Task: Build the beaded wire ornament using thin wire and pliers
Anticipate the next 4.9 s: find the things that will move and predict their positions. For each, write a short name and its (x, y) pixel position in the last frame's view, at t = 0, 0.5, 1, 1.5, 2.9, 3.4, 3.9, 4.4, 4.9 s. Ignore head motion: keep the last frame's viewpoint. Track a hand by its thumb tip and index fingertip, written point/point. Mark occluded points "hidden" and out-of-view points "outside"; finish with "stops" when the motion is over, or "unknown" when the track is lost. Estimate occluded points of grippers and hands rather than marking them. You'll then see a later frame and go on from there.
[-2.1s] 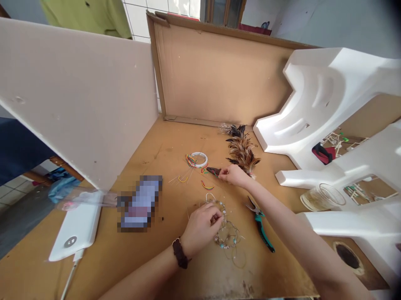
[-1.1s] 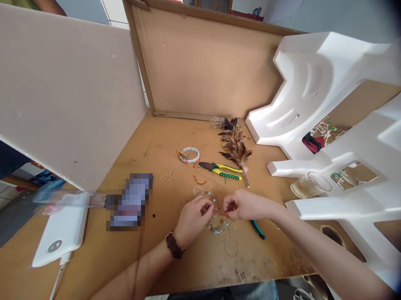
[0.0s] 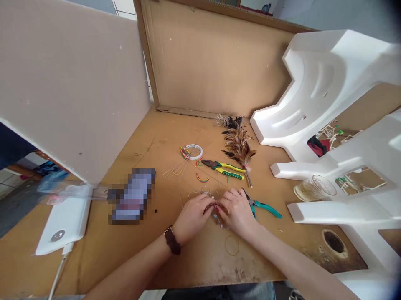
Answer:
left hand: (212, 206)/(217, 209) (213, 208)/(216, 209) (213, 205)/(215, 207) (213, 205)/(215, 207) (216, 208)/(216, 212) (212, 204)/(217, 200) (214, 204)/(219, 205) (209, 200)/(214, 203) (209, 203)/(211, 206)
right hand: (217, 205)/(219, 208) (222, 209)/(221, 211) (226, 211)/(218, 212) (219, 207)/(217, 207) (216, 202)/(219, 206) (220, 208)/(220, 207) (219, 208)/(216, 209) (223, 206)/(222, 207) (218, 207)/(217, 208)

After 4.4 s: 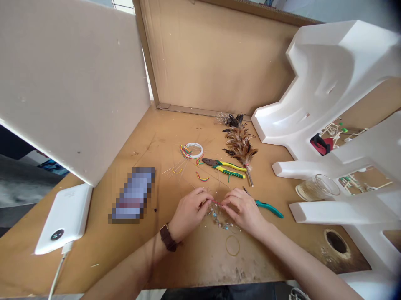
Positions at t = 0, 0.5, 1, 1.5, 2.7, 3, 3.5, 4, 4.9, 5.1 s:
beaded wire ring ornament: (219, 217) (220, 217) (225, 222) (225, 221) (226, 223) (223, 221) (220, 221) (215, 218) (215, 211) (215, 216)
short red wire piece: (216, 203) (213, 203) (214, 205) (216, 204) (218, 207) (217, 204) (216, 202) (215, 209) (216, 210) (216, 219)
left hand: (210, 200)/(215, 202) (209, 202)/(212, 205) (212, 204)/(212, 206) (214, 205)/(215, 208) (215, 207)/(217, 209) (214, 207)/(220, 196) (213, 204)/(218, 206) (208, 202)/(211, 205) (202, 195)/(206, 197) (206, 200)/(211, 203)
right hand: (224, 206)/(223, 206) (218, 207)/(217, 208) (214, 207)/(216, 208) (215, 207)/(214, 208) (219, 208)/(221, 205) (222, 208)/(219, 208) (220, 205)/(216, 206) (223, 212)/(222, 214) (242, 202)/(234, 195) (235, 199)/(227, 198)

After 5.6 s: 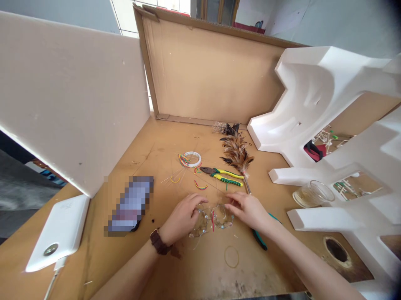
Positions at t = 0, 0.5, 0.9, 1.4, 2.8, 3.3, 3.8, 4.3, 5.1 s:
short yellow wire piece: (200, 187) (200, 187) (198, 185) (207, 186) (210, 179) (217, 178) (212, 189) (216, 209) (210, 209)
left hand: (194, 211)/(208, 204) (183, 196)/(192, 188) (187, 196)/(196, 191) (205, 190)/(210, 184) (214, 180)/(215, 178) (211, 182)/(211, 181) (209, 190)/(211, 185) (204, 216)/(204, 222) (206, 215)/(207, 212)
right hand: (228, 204)/(225, 197) (219, 183)/(217, 185) (204, 186)/(204, 186) (211, 187)/(210, 187) (213, 184)/(207, 177) (223, 177)/(219, 167) (217, 192)/(218, 195) (225, 209)/(222, 213) (217, 208)/(214, 211)

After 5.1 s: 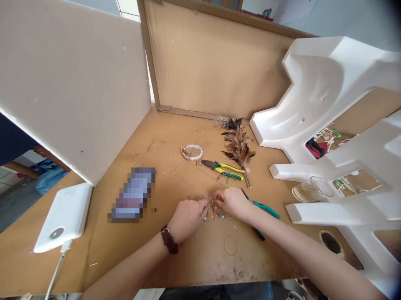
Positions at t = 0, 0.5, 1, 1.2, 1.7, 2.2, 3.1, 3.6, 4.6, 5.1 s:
right hand: (219, 200)/(215, 203) (215, 202)/(211, 205) (219, 199)/(214, 202) (218, 203)/(215, 205) (212, 204)/(211, 208) (213, 203)/(211, 205) (216, 203)/(205, 191) (215, 205)/(203, 191) (217, 206)/(211, 205) (214, 204)/(209, 203)

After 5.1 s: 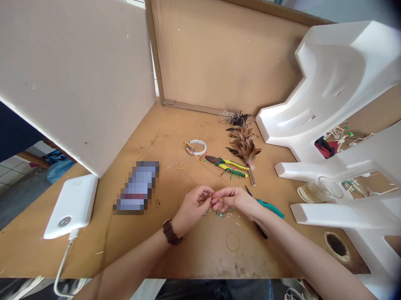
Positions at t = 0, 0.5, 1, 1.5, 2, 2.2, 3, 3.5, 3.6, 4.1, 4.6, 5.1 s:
short red wire piece: (212, 209) (212, 206) hidden hidden hidden hidden hidden hidden hidden (219, 205) stops
short yellow wire piece: (211, 197) (214, 193) (218, 185) (220, 187) (222, 189) (221, 189) (222, 188) (222, 188) (222, 188) stops
left hand: (211, 199)/(214, 196) (211, 194)/(214, 198) (215, 186)/(219, 189) (223, 189)/(222, 194) (219, 188)/(219, 191) (220, 189)/(220, 190) (215, 186)/(216, 189) (220, 188)/(222, 189) (220, 190)/(222, 191) (220, 192)/(218, 196) (220, 190)/(229, 188) (221, 190)/(224, 194)
right hand: (218, 201)/(212, 199) (219, 192)/(214, 192) (221, 189)/(218, 188) (218, 193)/(218, 196) (222, 188)/(220, 194) (222, 189)/(219, 194) (229, 187)/(230, 184) (222, 191)/(222, 191) (222, 191)/(223, 191) (223, 190)/(224, 191) (226, 193)/(226, 194) (227, 193)/(222, 193)

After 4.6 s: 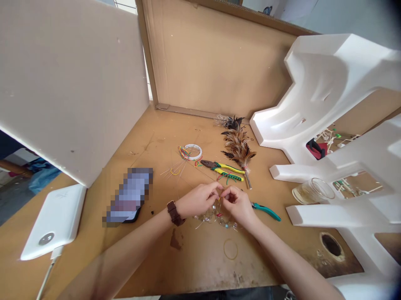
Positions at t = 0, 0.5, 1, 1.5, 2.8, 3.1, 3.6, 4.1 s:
left hand: (217, 196)/(225, 193) (217, 196)/(220, 200) (212, 200)/(208, 207) (215, 199)/(211, 206) (216, 200)/(217, 203) (217, 202)/(218, 204) (216, 204)/(215, 209) (218, 200)/(225, 198)
right hand: (222, 199)/(222, 199) (224, 199)/(218, 198) (230, 208)/(229, 213) (219, 200)/(221, 196) (219, 204)/(222, 204) (219, 205)/(222, 205) (220, 203)/(223, 202) (225, 204)/(223, 206)

